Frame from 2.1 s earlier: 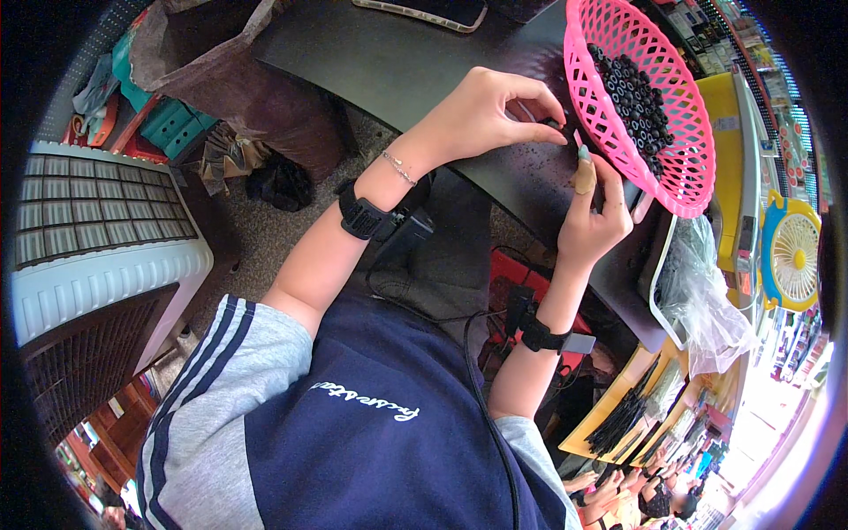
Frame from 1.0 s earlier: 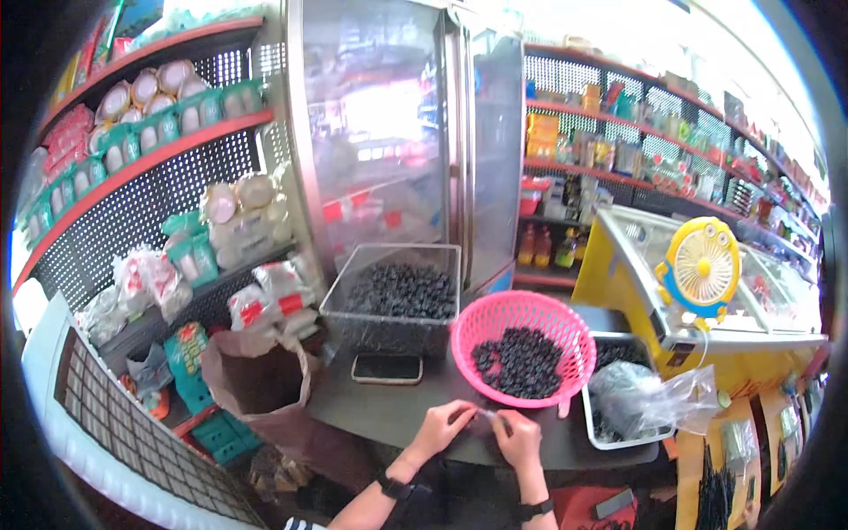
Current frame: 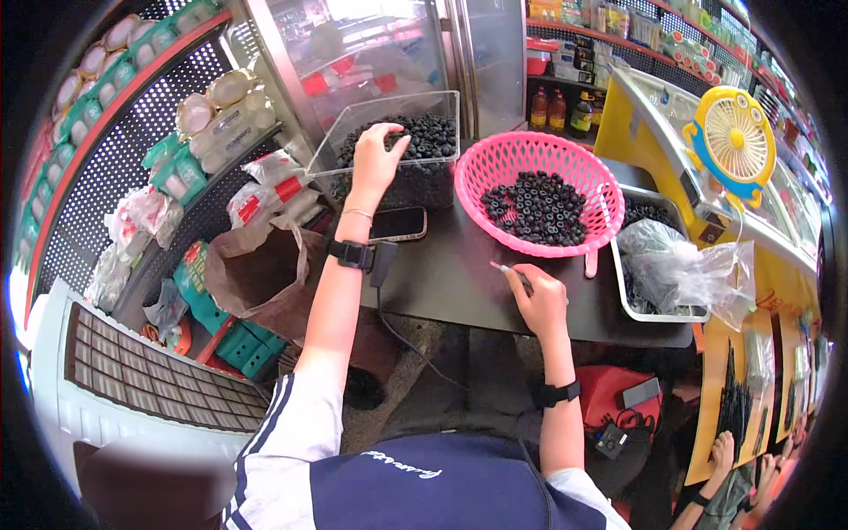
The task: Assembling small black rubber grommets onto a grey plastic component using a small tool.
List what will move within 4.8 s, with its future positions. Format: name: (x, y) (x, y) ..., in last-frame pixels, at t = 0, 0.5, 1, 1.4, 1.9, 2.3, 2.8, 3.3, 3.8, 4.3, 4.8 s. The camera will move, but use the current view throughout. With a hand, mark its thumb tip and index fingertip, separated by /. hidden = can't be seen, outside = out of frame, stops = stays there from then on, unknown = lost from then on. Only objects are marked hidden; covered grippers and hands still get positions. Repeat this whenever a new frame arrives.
black rubber grommet: hidden hidden hidden (476, 252) (489, 266) stops
left hand: (408, 139)/(400, 130) (516, 223)/(528, 215) (522, 191)/(523, 185) (478, 259)/(475, 244) (491, 274)/(491, 256) (492, 280)/(495, 261) stops

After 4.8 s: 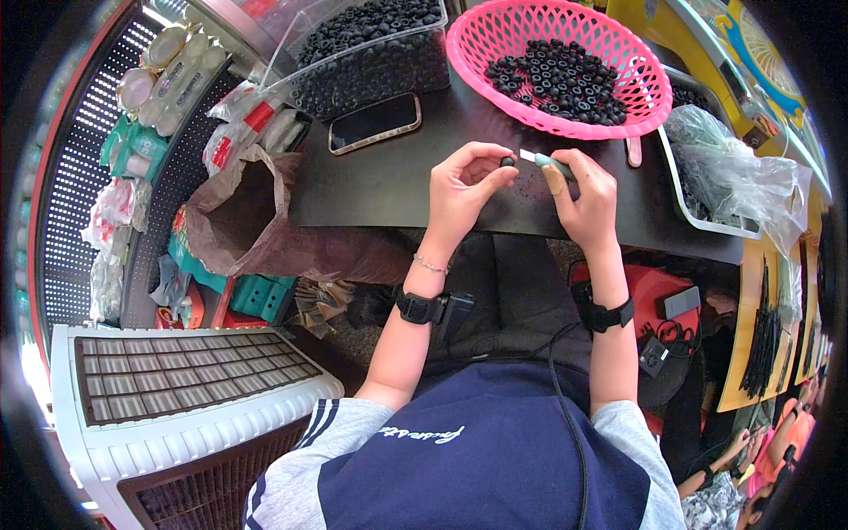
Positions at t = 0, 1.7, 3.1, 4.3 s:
small grey-green craft knife: (545, 160) (533, 157) (530, 177) (528, 180)
left hand: (511, 171)/(508, 154) (553, 99)/(549, 91) (513, 187)/(508, 153) (513, 187)/(507, 162)
right hand: (545, 169)/(555, 159) (532, 162)/(549, 164) (533, 183)/(539, 170) (531, 188)/(536, 175)

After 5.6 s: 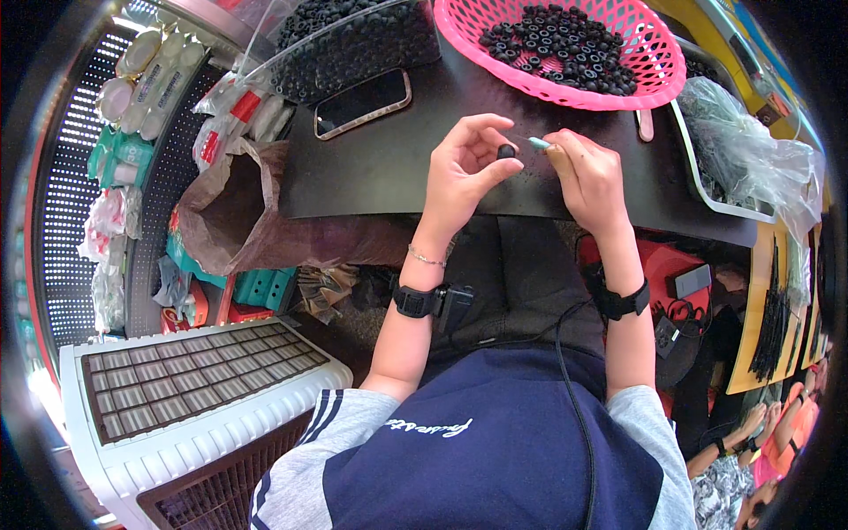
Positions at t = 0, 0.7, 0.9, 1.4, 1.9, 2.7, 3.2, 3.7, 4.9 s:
small grey-green craft knife: (541, 144) (537, 154) (538, 155) (538, 157) (539, 158) (551, 150) (546, 128) (537, 127) (567, 115)
black rubber grommet: (506, 152) (514, 159) (514, 160) (514, 160) (514, 160) (503, 147) (504, 141) (505, 123) hidden
left hand: (517, 164)/(509, 127) (527, 174)/(522, 142) (527, 174)/(521, 144) (525, 173)/(521, 148) (525, 173)/(520, 149) (500, 144)/(501, 138) (500, 130)/(504, 127) (504, 130)/(509, 126) (512, 135)/(508, 124)
right hand: (546, 146)/(549, 144) (542, 144)/(550, 146) (541, 144)/(550, 148) (542, 144)/(549, 148) (542, 146)/(547, 149) (558, 137)/(564, 146) (555, 121)/(562, 127) (550, 118)/(557, 125) (575, 130)/(574, 113)

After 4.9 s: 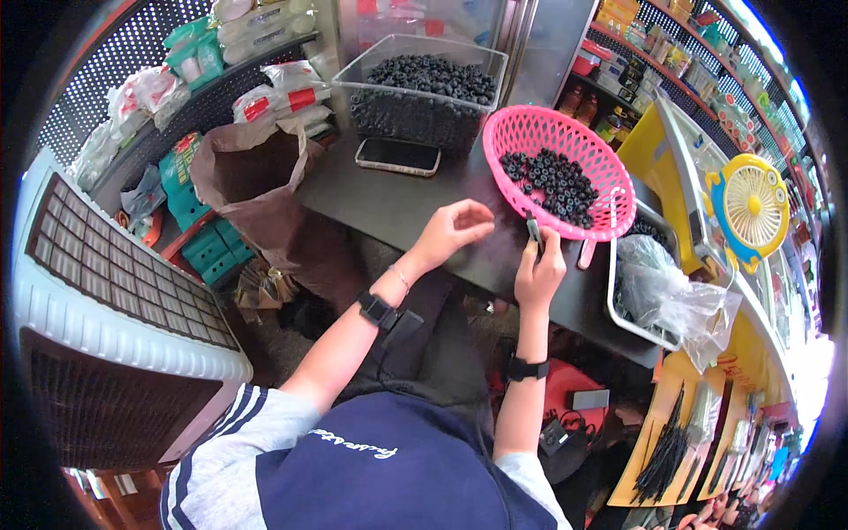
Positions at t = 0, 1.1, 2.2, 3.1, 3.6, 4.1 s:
small grey-green craft knife: (533, 229) (500, 247) stops
left hand: (490, 229)/(490, 221) (486, 105)/(485, 100) (509, 187)/(518, 180) (520, 182)/(526, 170) (547, 148)/(552, 130) (483, 201)/(482, 180)
right hand: (534, 241)/(538, 230) (501, 254)/(509, 243) (506, 250)/(512, 242) (505, 251)/(514, 241) (509, 249)/(515, 240) (503, 251)/(512, 240)

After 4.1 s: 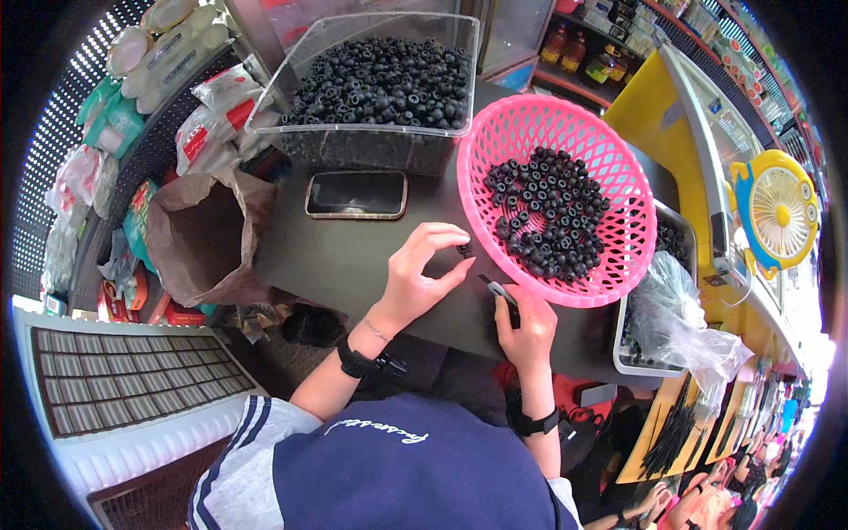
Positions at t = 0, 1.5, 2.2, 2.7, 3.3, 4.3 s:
black rubber grommet: (465, 249) (478, 279) (481, 279) (478, 283) (478, 281) (485, 282)
left hand: (468, 258)/(464, 237) (482, 287)/(481, 274) (486, 294)/(486, 271) (481, 295)/(486, 277) (483, 296)/(486, 279) (486, 296)/(485, 269)

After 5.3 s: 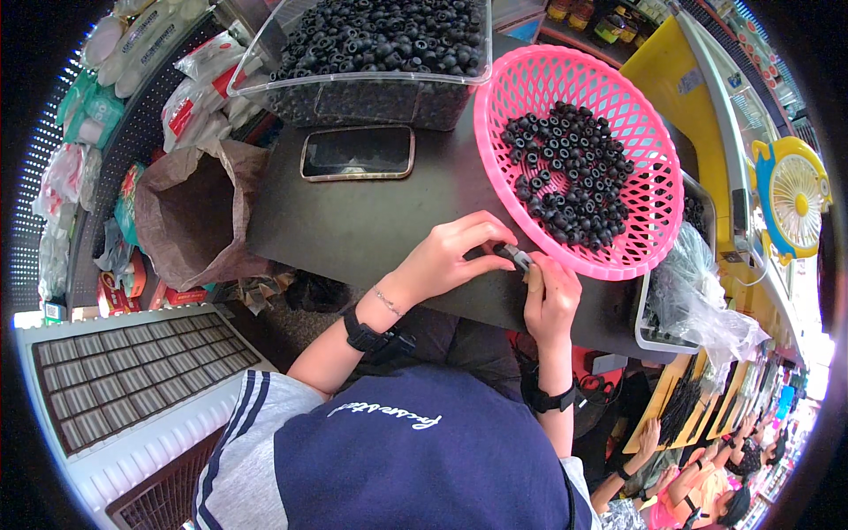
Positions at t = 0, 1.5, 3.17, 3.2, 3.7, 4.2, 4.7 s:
left hand: (505, 267)/(510, 240) (486, 80)/(486, 52) (494, 252)/(504, 227) (496, 254)/(506, 230) (493, 255)/(499, 232) stops
right hand: (534, 264)/(530, 257) (521, 257)/(525, 251) (523, 272)/(532, 256) (524, 272)/(534, 256) (521, 272)/(531, 256) stops

